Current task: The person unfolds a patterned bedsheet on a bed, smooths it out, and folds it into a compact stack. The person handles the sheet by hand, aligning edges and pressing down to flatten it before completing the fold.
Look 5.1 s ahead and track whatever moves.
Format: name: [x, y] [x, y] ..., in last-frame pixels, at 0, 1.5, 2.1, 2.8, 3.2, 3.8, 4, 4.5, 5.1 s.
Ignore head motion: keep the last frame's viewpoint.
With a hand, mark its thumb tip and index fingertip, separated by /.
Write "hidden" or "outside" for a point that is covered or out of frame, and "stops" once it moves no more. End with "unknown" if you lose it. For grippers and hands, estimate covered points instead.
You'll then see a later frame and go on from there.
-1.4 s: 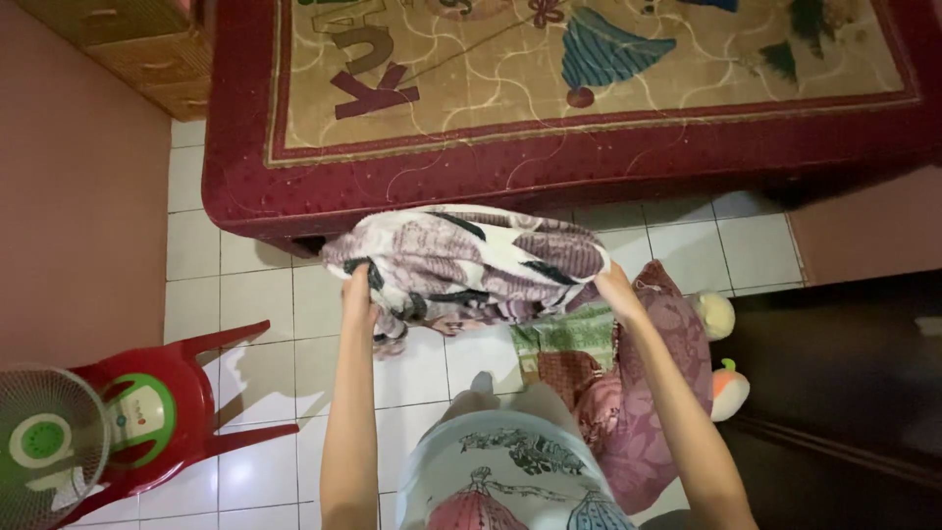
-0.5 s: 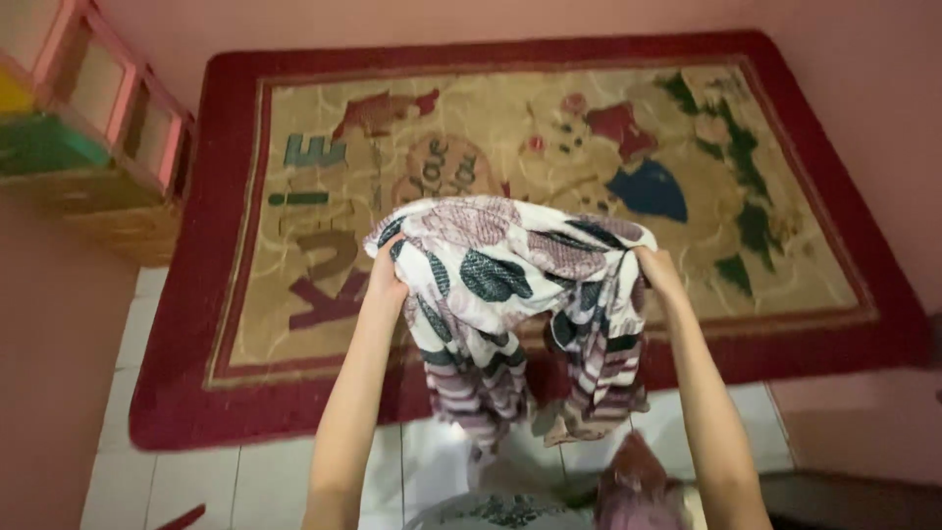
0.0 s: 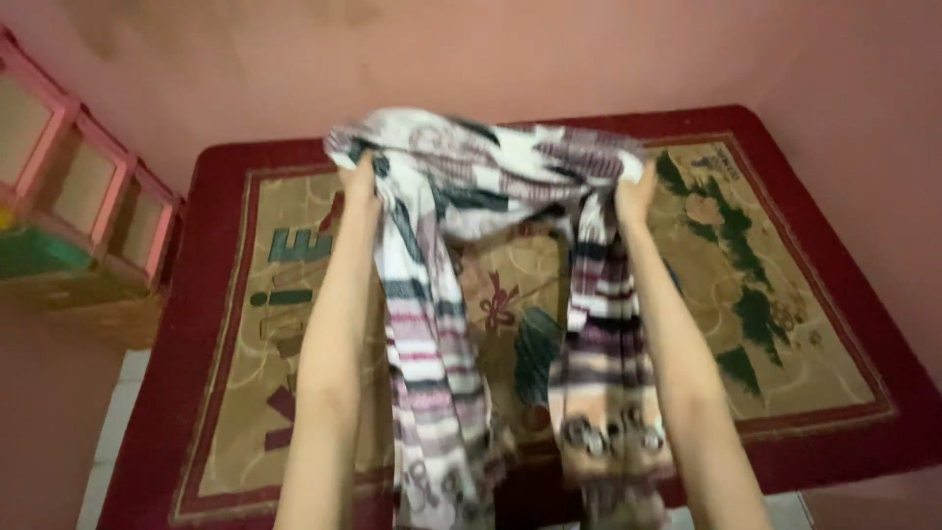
spotted and striped bedsheet: [493, 191] [476, 274] [480, 278] [502, 270] [519, 253] [532, 275] [527, 289] [538, 275] [536, 278]
left hand: [377, 148]/[360, 146] [332, 317]/[342, 311] [506, 315]/[538, 333] [525, 306]/[542, 307] [531, 270]/[537, 267] [492, 331]/[500, 333] [501, 346]/[480, 375] [637, 363]/[613, 329] [641, 326]/[637, 328]
right hand: [628, 179]/[652, 156] [601, 293]/[594, 291] [612, 277]/[607, 273] [622, 276]/[607, 283] [681, 193]/[669, 200] [701, 324]/[688, 329] [691, 345]/[692, 354] [686, 295]/[697, 276] [671, 300]/[657, 291]

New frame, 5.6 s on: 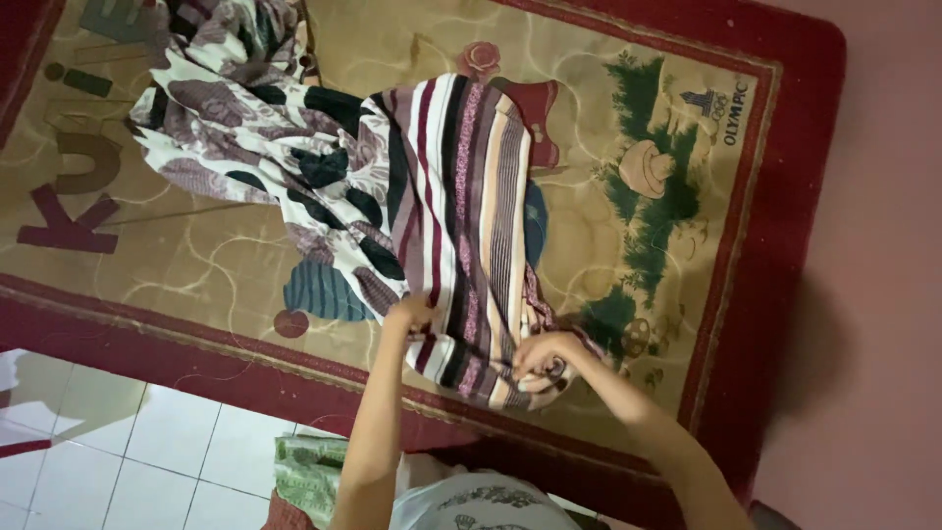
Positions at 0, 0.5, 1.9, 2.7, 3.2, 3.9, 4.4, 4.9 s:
spotted and striped bedsheet: [361, 199] [364, 171] [371, 199] [351, 177] [371, 164] [376, 213] stops
left hand: [446, 308]/[423, 295] [424, 202]/[383, 167] [409, 296]/[398, 301] [440, 176]/[439, 150] [434, 116]/[433, 93] [425, 231]/[423, 219] [374, 245]/[373, 221] [359, 238]/[347, 218]
right hand: [547, 375]/[524, 366] [496, 190]/[515, 195] [537, 320]/[555, 321] [486, 180]/[504, 168] [586, 157]/[605, 144] [510, 216]/[512, 185] [527, 243]/[529, 237] [544, 240]/[596, 226]

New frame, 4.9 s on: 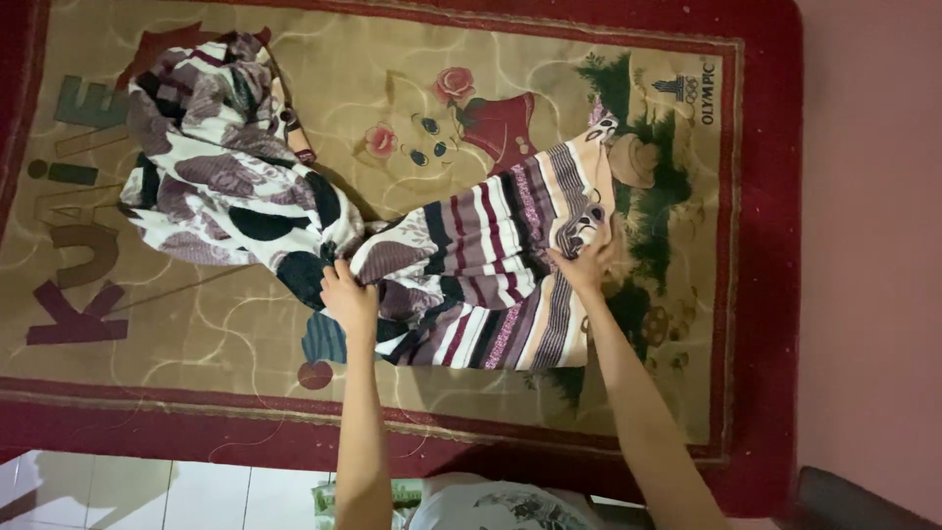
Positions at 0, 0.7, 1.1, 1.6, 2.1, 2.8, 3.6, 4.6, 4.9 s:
spotted and striped bedsheet: [375, 258] [399, 238] [469, 253] [447, 238] [437, 238] [495, 262] [461, 169] [500, 149] [511, 146]
left hand: [363, 282]/[348, 265] [526, 270]/[529, 232] [611, 283]/[619, 252] [542, 295]/[542, 272] [488, 275]/[480, 242] [606, 88]/[591, 66] [629, 173]/[616, 133] [658, 300]/[651, 288] [665, 308]/[655, 290]
right hand: [547, 250]/[594, 228] [693, 273]/[718, 260] [759, 340]/[793, 335] [689, 297]/[716, 256] [660, 283]/[678, 243] [746, 119]/[742, 122] [693, 160]/[712, 139] [774, 325]/[792, 310] [756, 322]/[784, 305]

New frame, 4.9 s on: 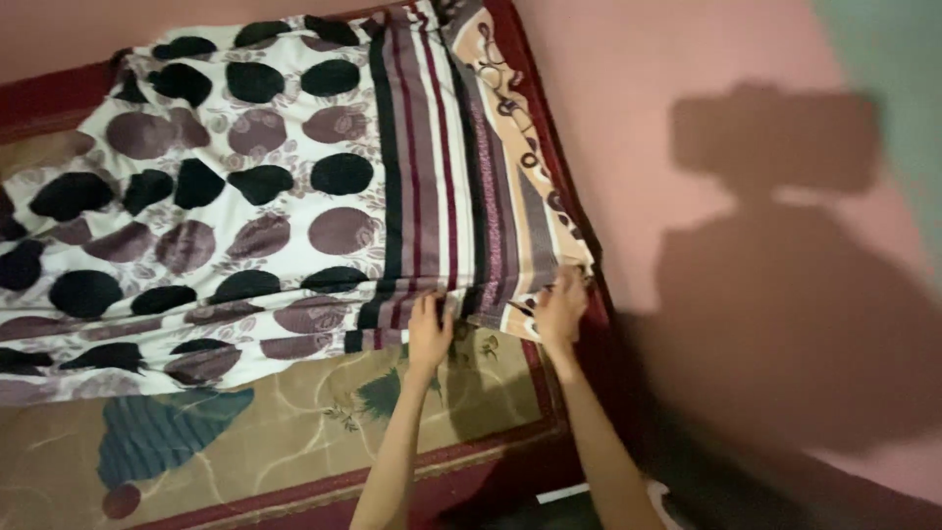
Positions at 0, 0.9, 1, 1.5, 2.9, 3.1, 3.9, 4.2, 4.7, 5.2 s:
spotted and striped bedsheet: [302, 199] [305, 233] stops
left hand: [454, 309]/[440, 295] [200, 477]/[187, 464] [159, 496]/[141, 481] outside/[21, 507] outside outside outside outside outside outside
right hand: [546, 291]/[559, 266] [315, 404]/[314, 369] [264, 427]/[260, 391] [126, 491]/[109, 449] outside outside outside outside outside outside

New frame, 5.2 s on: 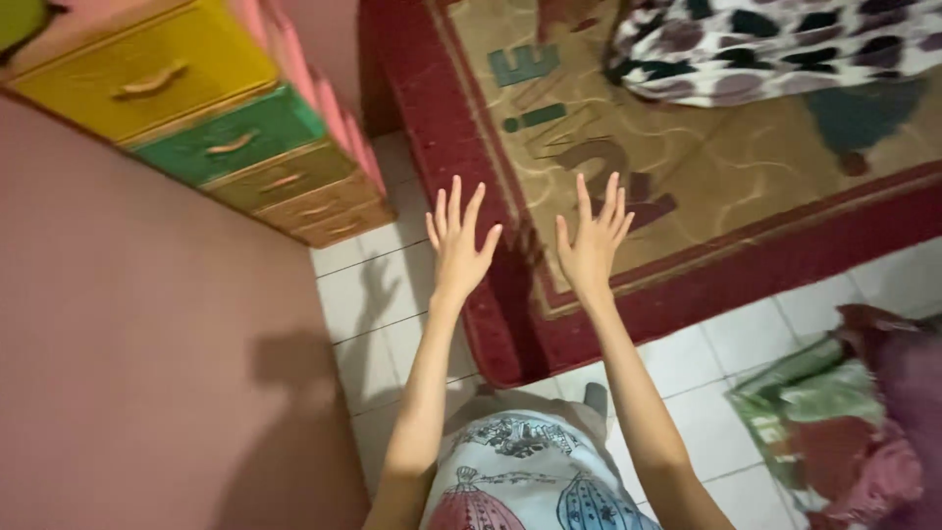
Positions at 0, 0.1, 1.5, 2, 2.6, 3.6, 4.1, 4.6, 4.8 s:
spotted and striped bedsheet: [780, 44] [780, 44] [780, 44] [780, 44] [736, 11] outside [693, 30] [649, 50] [643, 66]
left hand: [498, 231]/[482, 188] [478, 230]/[460, 188] [390, 42]/[382, 10] [473, 8]/outside [585, 27]/[589, 10] outside [564, 39]/[564, 52] [511, 7]/[510, 30] [516, 50]/[514, 58]
right hand: [558, 221]/[578, 178] [537, 221]/[555, 177] [499, 48]/[522, 6] [565, 47]/[600, 29] [604, 72]/[595, 91] [745, 79]/[717, 116] [619, 96]/[618, 110] [632, 202]/[635, 218] [580, 187]/[583, 202]

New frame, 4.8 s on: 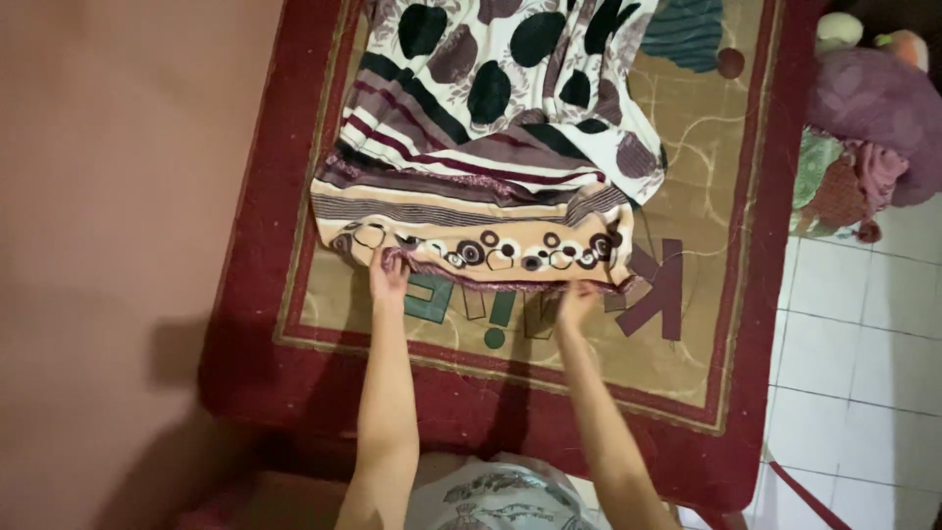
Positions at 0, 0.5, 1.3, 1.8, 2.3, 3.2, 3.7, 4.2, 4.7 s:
spotted and striped bedsheet: [493, 140] [494, 166] [483, 158] [467, 161] outside [517, 52] [524, 110] [522, 110] [514, 59]
left hand: [377, 248]/[384, 254] [399, 289]/[398, 284] [310, 269]/[325, 261] [311, 333]/[334, 327] outside [341, 195]/[346, 191] [376, 229]/[383, 223] [354, 219]/[358, 216] [243, 112]/[222, 111]
right hand: [570, 276]/[586, 282] [514, 249]/[487, 252] [600, 239]/[572, 237] [544, 297]/[553, 309] [676, 21]/[695, 28] [661, 227]/[651, 237] [522, 253]/[498, 268] [532, 210]/[530, 216] [557, 212]/[539, 217]

